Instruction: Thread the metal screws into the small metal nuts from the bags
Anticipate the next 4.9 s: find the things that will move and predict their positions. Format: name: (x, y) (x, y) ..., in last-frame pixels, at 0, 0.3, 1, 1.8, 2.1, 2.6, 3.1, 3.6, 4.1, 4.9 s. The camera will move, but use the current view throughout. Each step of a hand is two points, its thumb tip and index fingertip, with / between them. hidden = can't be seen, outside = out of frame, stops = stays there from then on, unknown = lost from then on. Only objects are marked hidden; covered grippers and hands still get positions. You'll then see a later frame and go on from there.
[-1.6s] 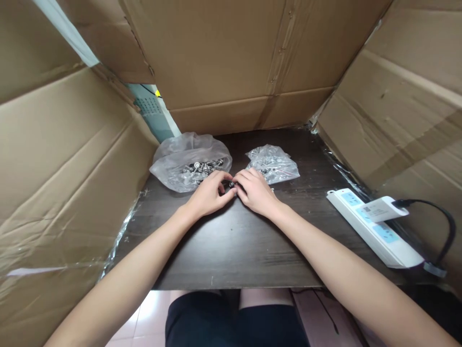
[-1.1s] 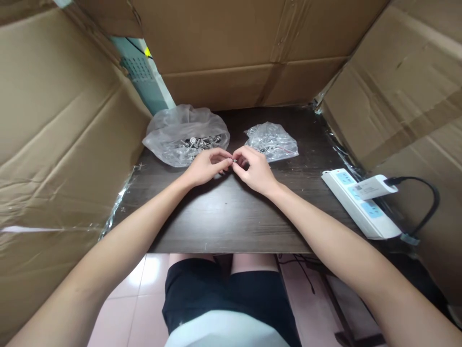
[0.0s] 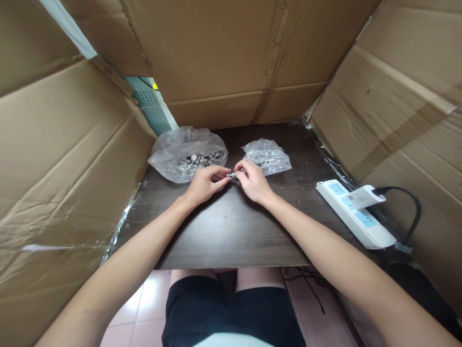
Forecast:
right hand: (236, 172)/(235, 175) (235, 170)/(236, 179) (232, 172)/(235, 183) (232, 174)/(233, 179) (232, 178)/(232, 178) (231, 175)/(233, 185) stops

